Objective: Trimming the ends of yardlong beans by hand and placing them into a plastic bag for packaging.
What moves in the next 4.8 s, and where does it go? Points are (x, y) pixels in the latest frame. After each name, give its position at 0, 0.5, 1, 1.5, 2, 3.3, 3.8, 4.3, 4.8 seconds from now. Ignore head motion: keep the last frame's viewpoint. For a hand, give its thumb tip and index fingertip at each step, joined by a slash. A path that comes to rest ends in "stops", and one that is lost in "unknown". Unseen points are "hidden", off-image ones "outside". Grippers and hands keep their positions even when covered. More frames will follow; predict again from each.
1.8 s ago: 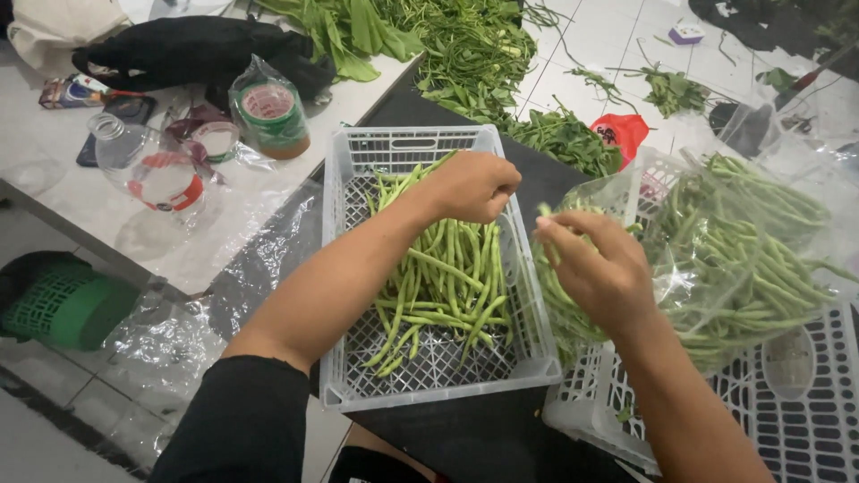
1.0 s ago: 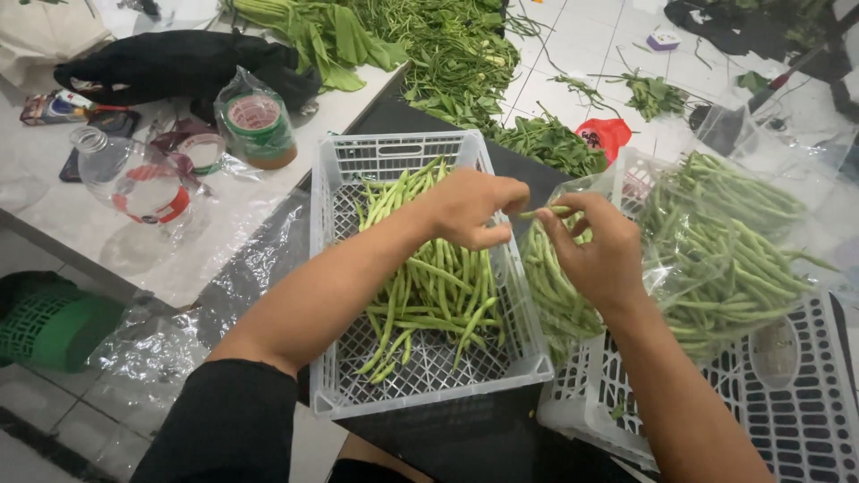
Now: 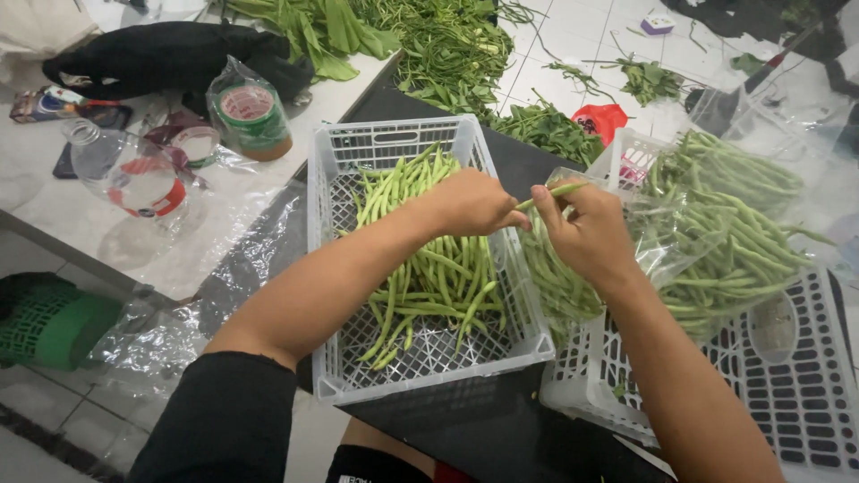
green bean pod: (545, 196) (546, 201) (547, 200) (551, 193) (551, 209) (563, 196) (562, 198) stops
left hand: (524, 226)/(497, 221) (530, 224)/(503, 218) (536, 224)/(512, 217) (531, 208)/(495, 207) (537, 225)/(532, 220) (536, 210)/(546, 222) (536, 207)/(544, 222) (543, 203)/(548, 214) (540, 197)/(543, 207)
right hand: (532, 189)/(539, 206) (536, 189)/(550, 212) (553, 181)/(550, 212) (561, 176)/(554, 199) (547, 200)/(559, 224) (542, 187)/(541, 225) (539, 203)/(543, 224) (556, 192)/(549, 212) (552, 192)/(546, 208)

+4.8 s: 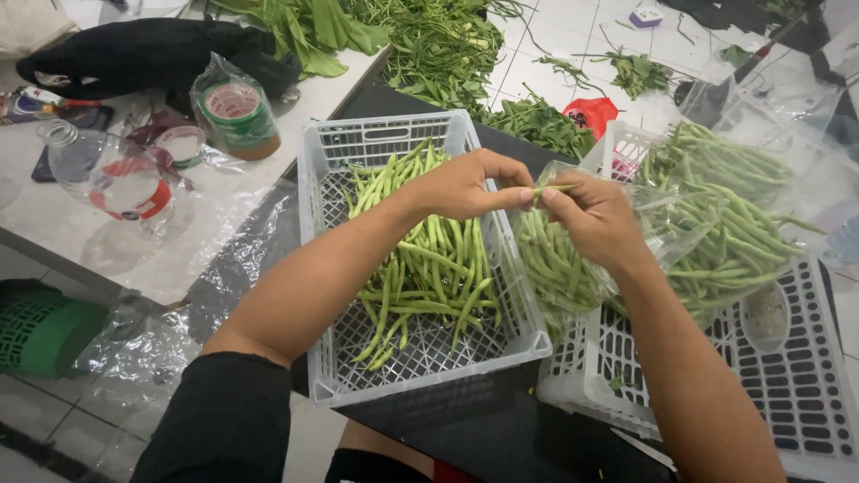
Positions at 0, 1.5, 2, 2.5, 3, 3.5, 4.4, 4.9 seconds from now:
green bean pod: (549, 190) (541, 200) (537, 201) (537, 199) (545, 196) (548, 195) (558, 190) (477, 116)
left hand: (534, 193)/(537, 202) (531, 202)/(541, 202) (529, 199)/(541, 203) (523, 197)/(527, 201) (533, 199)/(530, 204) (532, 202)/(534, 204) (518, 192)/(516, 197) (458, 137)/(444, 143)
right hand: (546, 187)/(540, 203) (538, 206)/(534, 216) (538, 201)/(536, 207) (536, 200)/(535, 202) (539, 195)/(537, 212) (537, 194)/(535, 217) (544, 193)/(543, 216) (632, 169)/(646, 224)

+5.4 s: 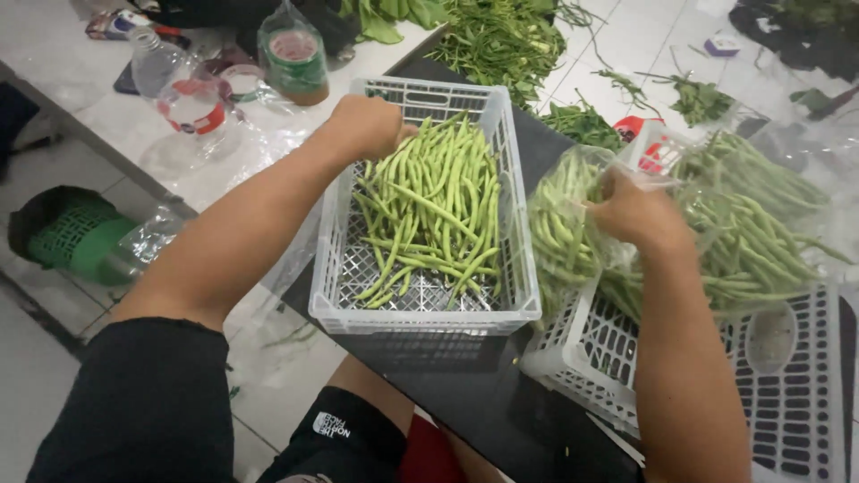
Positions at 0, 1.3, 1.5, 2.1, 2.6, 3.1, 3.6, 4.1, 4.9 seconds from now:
green bean pod: hidden (548, 163) (541, 167) (539, 169) (545, 169) (553, 161) (560, 162) (566, 149) (578, 185)
left hand: (415, 135)/(377, 142) (532, 182)/(553, 173) (521, 185)/(507, 189) (538, 190)/(559, 182) (537, 183)/(542, 189) (538, 183)/(511, 184) (535, 187)/(513, 185) (529, 189)/(514, 184) (462, 137)/(423, 165)
right hand: (591, 211)/(600, 201) (517, 164)/(536, 154) (525, 159)/(529, 164) (550, 152)/(532, 129) (552, 143)/(540, 137) (533, 157)/(528, 140) (537, 154)/(525, 140) (536, 145)/(526, 130) (557, 177)/(550, 212)

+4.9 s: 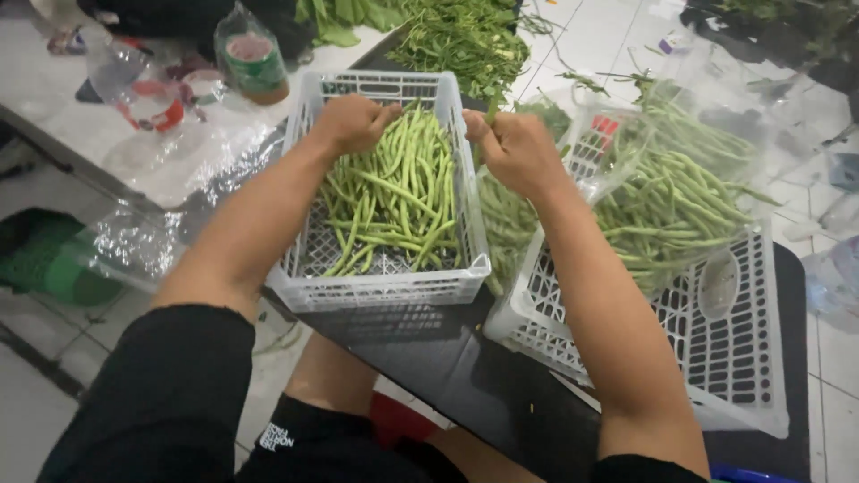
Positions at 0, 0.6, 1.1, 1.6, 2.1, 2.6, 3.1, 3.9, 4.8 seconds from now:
green bean pod: (487, 123) (481, 117) (490, 112) (475, 118) (470, 119) (448, 106) (446, 99) (447, 101) (440, 92)
left hand: (396, 105)/(363, 134) (405, 93)/(390, 136) (423, 110)/(403, 147) (430, 127)/(413, 160) (473, 134)/(467, 132) (449, 104)/(447, 108) (449, 93)/(449, 103) (454, 108)/(457, 114) (449, 106)/(454, 112)
right hand: (464, 114)/(470, 155) (464, 132)/(476, 164) (461, 117)/(469, 157) (453, 122)/(459, 158) (458, 142)/(478, 166) (445, 126)/(454, 162) (447, 128)/(459, 159) (460, 137)/(470, 156) (464, 138)/(461, 161)

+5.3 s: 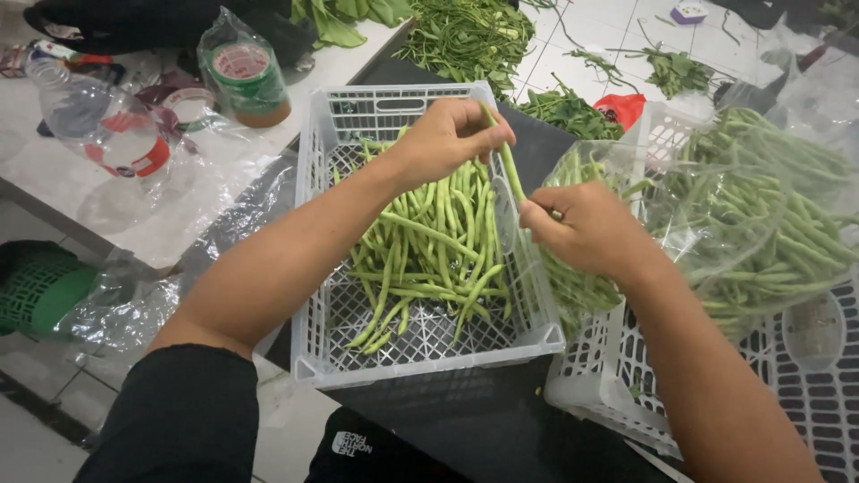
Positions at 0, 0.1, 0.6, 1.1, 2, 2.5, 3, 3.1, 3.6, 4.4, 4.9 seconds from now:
green bean pod: (507, 158) (510, 164) (512, 194) (512, 210) (514, 219) (509, 224) (504, 219) (506, 217) (497, 189) hidden hidden
left hand: (511, 133)/(510, 144) (518, 143)/(514, 156) (531, 170)/(531, 130) (518, 217)/(523, 228) (514, 215)/(514, 221) (504, 232)/(510, 222) (505, 228)/(507, 227) (501, 217)/(502, 222) (490, 194)/(485, 200) (468, 192)/(451, 189) (460, 180)/(447, 190)
right hand: (528, 205)/(526, 232) (524, 213)/(525, 230) (525, 228)/(544, 251) (518, 232)/(527, 241) (518, 228)/(522, 231) (522, 232)/(518, 231) (519, 228)/(518, 227) (527, 203)/(541, 211) (649, 203)/(643, 179) (592, 215)/(608, 223) (594, 211)/(601, 205)

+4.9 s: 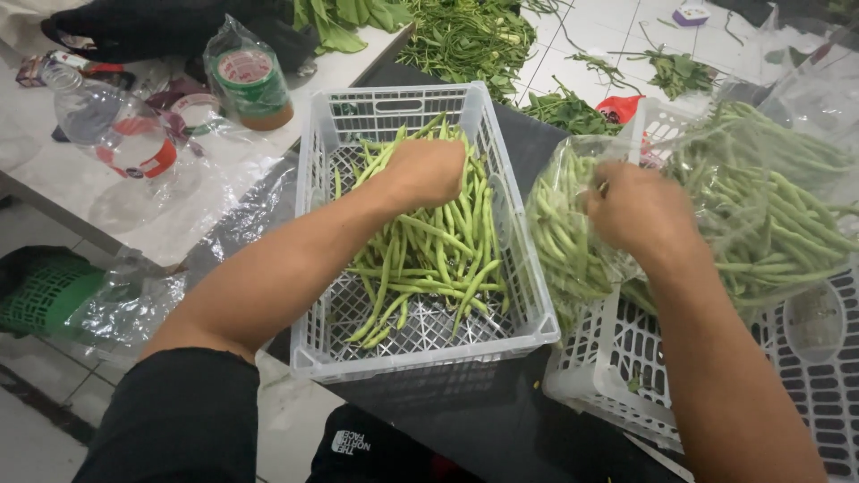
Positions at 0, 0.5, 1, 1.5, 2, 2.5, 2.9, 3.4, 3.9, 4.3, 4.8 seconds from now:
green bean pod: hidden (677, 94) (494, 179) (512, 158) (449, 64) (493, 132) (483, 137) (477, 138) (473, 139) (479, 144) (483, 160)
left hand: (455, 176)/(443, 187) (468, 169)/(465, 182) (523, 187)/(482, 200) (491, 114)/(459, 156) (401, 32)/(417, 96) (435, 65)/(431, 125) (436, 64)/(438, 123) (479, 105)/(467, 157) (484, 118)/(463, 162) (497, 136)/(464, 173) (504, 153)/(465, 181)
right hand: (585, 203)/(592, 198) (661, 95)/(668, 111) (496, 194)/(520, 210) (514, 181)/(541, 196) (536, 170)/(551, 193) (538, 176)/(551, 193) (528, 185)/(537, 220) (499, 191)/(511, 226) (489, 190)/(494, 220) (488, 189)/(489, 223) (485, 197)/(480, 229)

